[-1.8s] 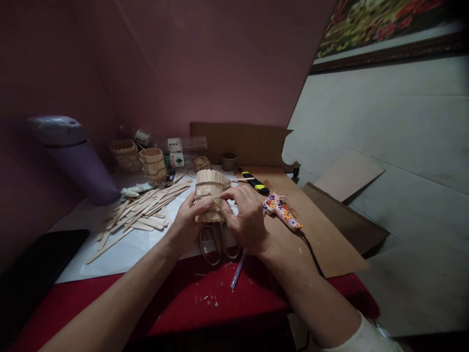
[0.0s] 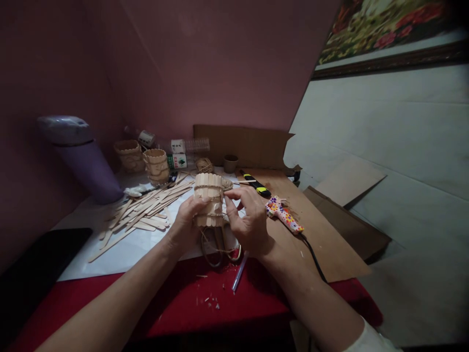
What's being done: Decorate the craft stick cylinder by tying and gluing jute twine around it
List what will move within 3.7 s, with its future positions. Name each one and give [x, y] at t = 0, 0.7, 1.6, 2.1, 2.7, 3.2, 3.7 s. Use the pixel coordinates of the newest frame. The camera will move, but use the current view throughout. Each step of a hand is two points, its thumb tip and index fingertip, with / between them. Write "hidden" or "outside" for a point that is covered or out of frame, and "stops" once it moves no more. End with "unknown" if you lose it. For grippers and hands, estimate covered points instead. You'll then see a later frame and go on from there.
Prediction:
right hand: [229, 200]/[223, 199] [226, 204]/[214, 199] [217, 213]/[208, 203] stops

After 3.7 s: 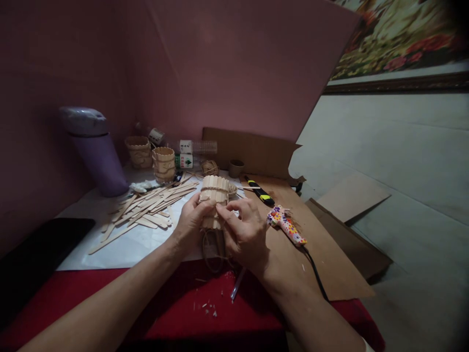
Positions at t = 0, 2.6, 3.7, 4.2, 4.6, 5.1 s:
craft stick cylinder wrapped with jute twine: [214, 202] [213, 201] [216, 202] [219, 206] [218, 205] [198, 190]
left hand: [220, 200]/[216, 196] [215, 202]/[216, 196] [220, 206]/[216, 189] [221, 209]/[220, 190] [219, 208]/[218, 190] [203, 191]/[198, 178]
right hand: [225, 217]/[215, 206] [226, 195]/[232, 211] [224, 228]/[217, 230] unknown

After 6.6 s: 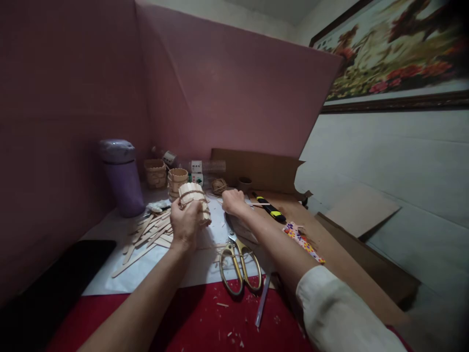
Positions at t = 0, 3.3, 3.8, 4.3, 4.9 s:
craft stick cylinder wrapped with jute twine: [194, 204] [206, 215] [208, 215] [206, 216] [215, 211]
small pointed wooden stick: hidden hidden hidden [199, 303] [236, 209]
left hand: [200, 202]/[190, 194] [210, 211]/[205, 210] [213, 211]/[206, 210] [212, 211]/[206, 209] [216, 208]/[214, 204]

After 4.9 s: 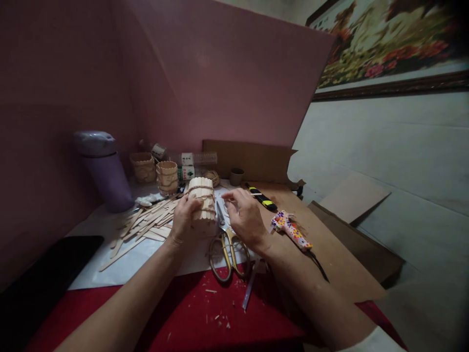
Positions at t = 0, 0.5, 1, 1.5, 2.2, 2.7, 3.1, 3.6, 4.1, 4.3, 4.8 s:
craft stick cylinder wrapped with jute twine: [202, 202] [216, 206] stops
left hand: [203, 200]/[202, 196] [217, 207]/[217, 196] [215, 205]/[217, 195] [218, 203]/[215, 195] [214, 200]/[216, 197] [212, 199]/[218, 195] [215, 207]/[216, 194] [217, 206]/[216, 196] [216, 206]/[215, 197] [214, 206]/[215, 197] [210, 203]/[219, 198]
right hand: [229, 205]/[222, 204] [230, 213]/[223, 206] [228, 219]/[217, 207] [231, 217]/[219, 205] [228, 218]/[218, 206] [227, 216]/[221, 206] [228, 215]/[221, 206] [228, 216]/[220, 207] [230, 216]/[220, 206] [240, 213]/[228, 199] [241, 213]/[231, 205]

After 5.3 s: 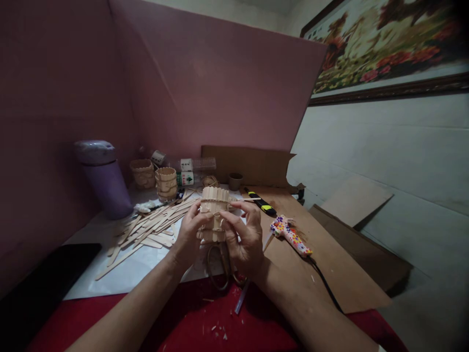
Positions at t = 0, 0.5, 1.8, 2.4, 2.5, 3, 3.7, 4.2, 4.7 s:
craft stick cylinder wrapped with jute twine: [213, 214] [213, 214] [205, 204] [211, 204] [211, 205] [208, 206] [208, 212] [211, 215] [213, 217]
small pointed wooden stick: hidden hidden [225, 206] [228, 206] [227, 206] [223, 206] [222, 208] [220, 212] [219, 216]
left hand: [214, 214]/[213, 202] [213, 210]/[214, 201] [212, 218]/[187, 184] [214, 219]/[193, 188] [215, 220]/[192, 187] [214, 220]/[188, 183] [206, 209]/[211, 202] stops
right hand: [229, 224]/[219, 213] [226, 226]/[215, 213] [235, 216]/[226, 208] [234, 215]/[226, 210] [233, 215]/[225, 210] [234, 216]/[225, 211] [236, 217]/[227, 212] [228, 219]/[222, 215] [224, 221]/[222, 220]

